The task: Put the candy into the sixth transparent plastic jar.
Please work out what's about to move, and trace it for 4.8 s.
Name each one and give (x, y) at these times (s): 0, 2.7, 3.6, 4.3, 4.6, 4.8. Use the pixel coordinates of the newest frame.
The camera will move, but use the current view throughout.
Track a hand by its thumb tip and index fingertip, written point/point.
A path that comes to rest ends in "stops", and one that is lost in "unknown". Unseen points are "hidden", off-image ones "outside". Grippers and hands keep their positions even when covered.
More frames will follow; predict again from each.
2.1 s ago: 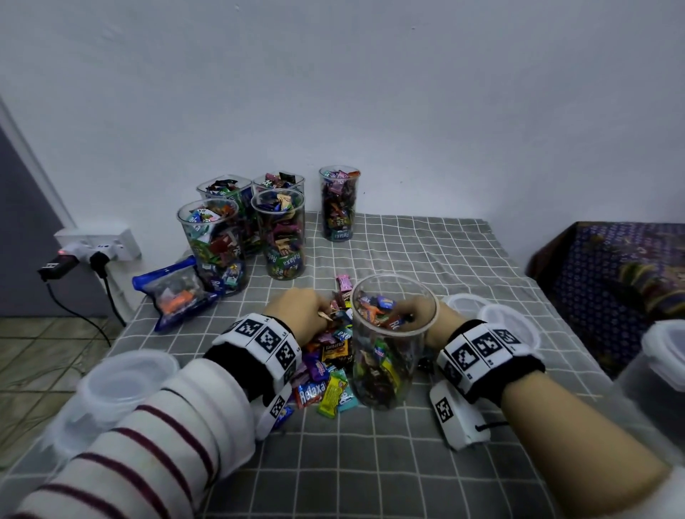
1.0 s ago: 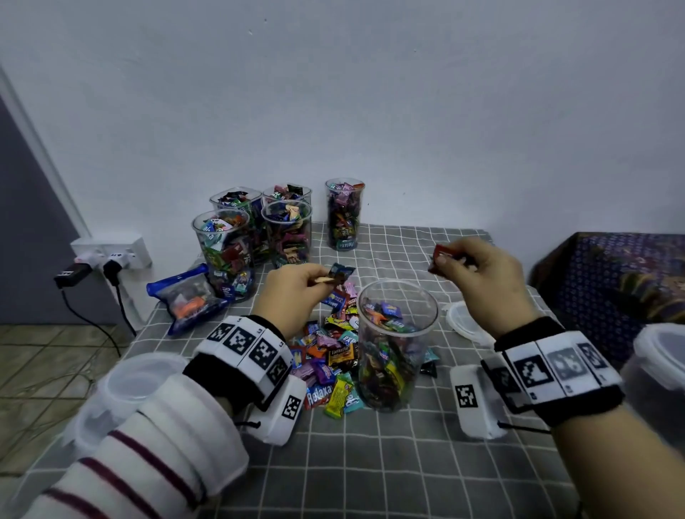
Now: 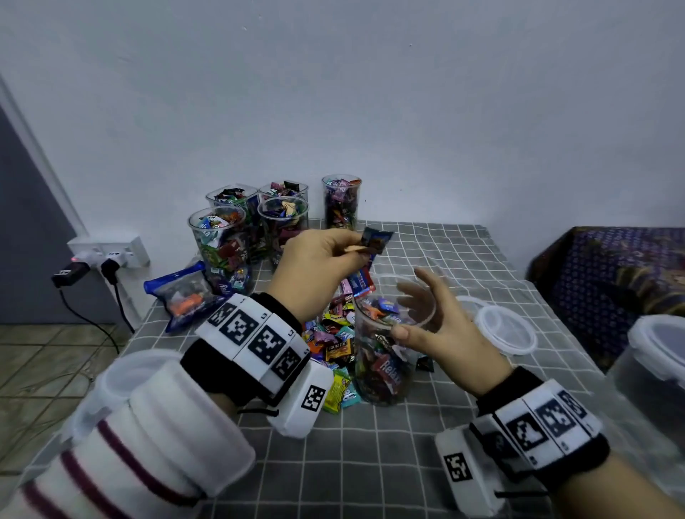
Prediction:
handful of tan and dark blue candies: (368, 243) (381, 359) (381, 359) (381, 359) hidden hidden
handful of amber and teal candies: hidden (336, 323) (330, 292) (345, 246) (357, 237) (375, 255)
handful of orange and green candies: hidden hidden (430, 260) (394, 287) (386, 360) (386, 360)
left hand: (366, 254)/(381, 249) (329, 328)/(335, 320) (319, 299)/(321, 299) (335, 253)/(341, 253) (344, 248)/(353, 248) (358, 260)/(365, 258)
right hand: (393, 342)/(406, 267) (394, 334)/(401, 330) (425, 269)/(419, 257) (389, 298)/(389, 271) (394, 297)/(396, 265) (401, 337)/(409, 262)

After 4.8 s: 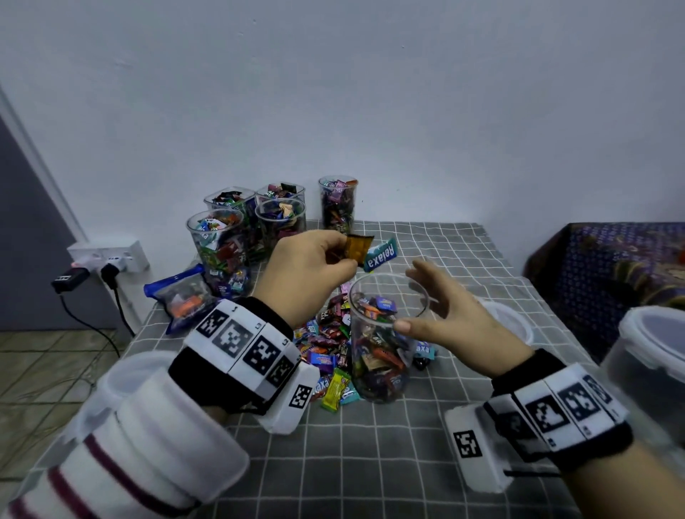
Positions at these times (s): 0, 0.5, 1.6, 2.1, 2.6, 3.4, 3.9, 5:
handful of amber and teal candies: (369, 251) (389, 346) (389, 346) (389, 346) (389, 346) (389, 346) hidden hidden
handful of orange candies: hidden hidden hidden hidden (305, 305) (341, 255) (363, 257) (379, 314)
handful of teal and purple candies: hidden hidden hidden hidden hidden (407, 266) (373, 343) hidden
left hand: (354, 258)/(360, 255) (388, 285)/(395, 267) (315, 350)/(315, 330) (306, 334)/(307, 329) (306, 314)/(303, 317) (350, 255)/(356, 254) (375, 257)/(379, 254) (365, 265)/(387, 256)
right hand: (396, 330)/(404, 259) (396, 338)/(397, 285) (402, 345)/(395, 336) (399, 340)/(393, 333) (421, 333)/(411, 327) (398, 274)/(393, 271) (377, 336)/(393, 267) (415, 283)/(404, 266)

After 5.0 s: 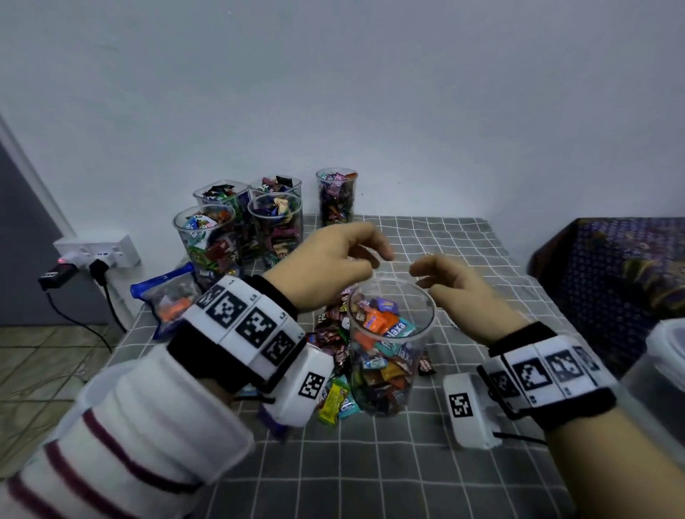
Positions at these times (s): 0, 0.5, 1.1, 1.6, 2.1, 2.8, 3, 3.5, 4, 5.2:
handful of yellow-green candies: hidden hidden hidden (339, 297) (341, 261) (353, 238) (360, 238) (399, 277) (387, 327) (387, 327)
handful of orange and purple candies: hidden hidden hidden hidden (426, 277) (383, 306) (385, 328) (385, 328) hidden hidden
left hand: (364, 271)/(390, 262) (348, 324)/(350, 276) (351, 317)/(351, 315) (349, 313)/(353, 300) (344, 277)/(351, 254) (363, 257)/(369, 217) (368, 256)/(376, 219) (394, 287)/(424, 261) (379, 265)/(401, 248) (321, 382)/(334, 334)
right hand: (419, 288)/(407, 270) (376, 316)/(365, 296) (380, 327)/(378, 328) (395, 327)/(391, 330) (420, 291)/(411, 286) (389, 291)/(376, 260) (388, 299)/(394, 242) (401, 347)/(391, 277) (391, 339)/(394, 275) (415, 363)/(411, 353)

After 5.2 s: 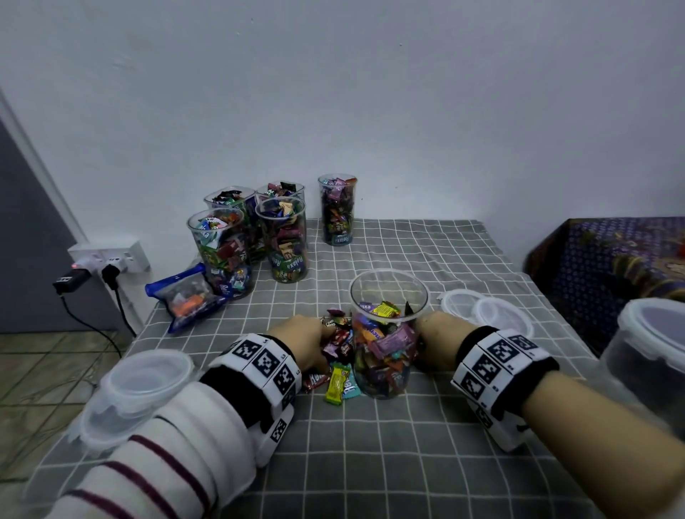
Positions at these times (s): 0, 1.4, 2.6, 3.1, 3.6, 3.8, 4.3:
handful of pink candies: hidden (342, 265) (403, 298) (386, 304) stops
left hand: (325, 369)/(336, 326) (337, 271)/(347, 268) (398, 280)/(411, 275) (345, 257)/(356, 248) (340, 384)/(348, 308) (341, 382)/(357, 326) (332, 364)/(344, 340)
right hand: (413, 351)/(409, 342) (405, 265)/(394, 255) (382, 334)/(393, 268) (405, 357)/(400, 277) (419, 367)/(402, 332) (413, 366)/(406, 342) (410, 340)/(410, 339)

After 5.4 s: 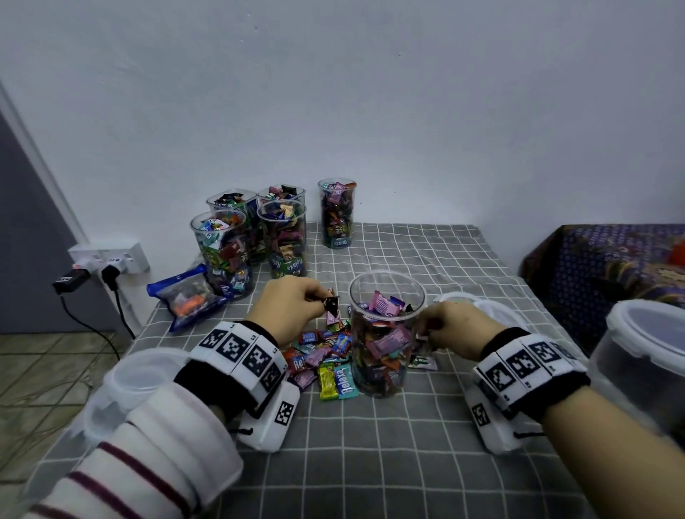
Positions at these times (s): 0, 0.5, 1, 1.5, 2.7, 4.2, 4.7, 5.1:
handful of black candies: (331, 305) (334, 273) (337, 267) (387, 284) (396, 299) (396, 299) (396, 299) hidden
handful of orange and brown candies: (426, 326) (418, 262) (371, 298) (371, 298) (371, 298) (371, 298) (371, 298) hidden
handful of red and green candies: hidden hidden hidden hidden hidden (326, 292) (334, 272) (335, 269)
handful of brown and purple candies: hidden hidden hidden hidden hidden (443, 290) (422, 254) (384, 278)
left hand: (326, 302)/(331, 298) (338, 271)/(340, 269) (330, 269)/(343, 261) (377, 284)/(398, 274) (325, 388)/(334, 315) (317, 302)/(329, 292) (328, 279)/(338, 268) (331, 274)/(342, 265)
right hand: (430, 338)/(417, 335) (408, 264)/(398, 256) (390, 287)/(383, 243) (379, 335)/(391, 273) (417, 363)/(394, 316) (436, 305)/(432, 292) (416, 268)/(409, 250) (400, 287)/(372, 264)

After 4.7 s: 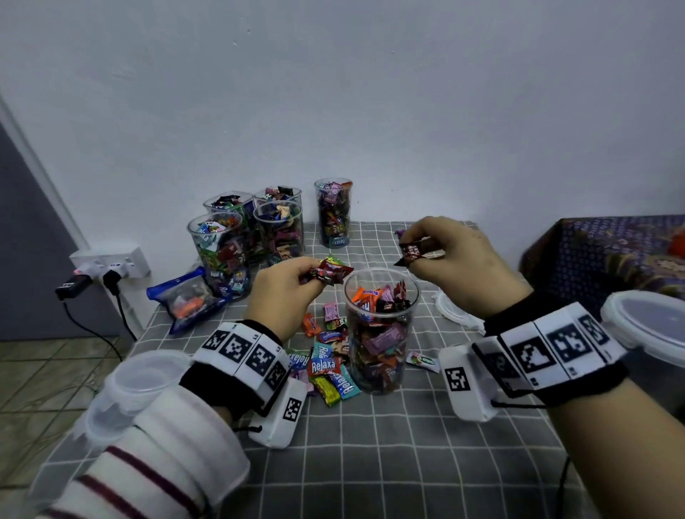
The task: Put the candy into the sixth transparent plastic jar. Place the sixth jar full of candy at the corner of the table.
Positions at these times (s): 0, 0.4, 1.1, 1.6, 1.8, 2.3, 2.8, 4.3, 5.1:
clear plastic jar of candy: (379, 332) (379, 332) (379, 332) (379, 332) (379, 332) (379, 332) (379, 332) (352, 250) (342, 242)
handful of red and green candies: (330, 271) (330, 268) (362, 258) (373, 259) (375, 259) (382, 270) (383, 287) hidden hidden
handful of brown and purple candies: (415, 250) (378, 276) (384, 296) (384, 296) (384, 296) (384, 296) hidden hidden hidden
left hand: (324, 279)/(334, 267) (326, 274)/(337, 264) (349, 266)/(357, 250) (376, 268)/(380, 246) (382, 267)/(382, 245) (381, 251)/(384, 243) (378, 277)/(383, 265) (369, 234)/(331, 208) (350, 226)/(302, 200)
right hand: (410, 265)/(401, 247) (394, 284)/(366, 262) (381, 338)/(385, 280) (376, 335)/(383, 286) (378, 336)/(385, 288) (379, 335)/(383, 283) (379, 335)/(384, 288) (409, 412)/(425, 357) (417, 412)/(433, 358)

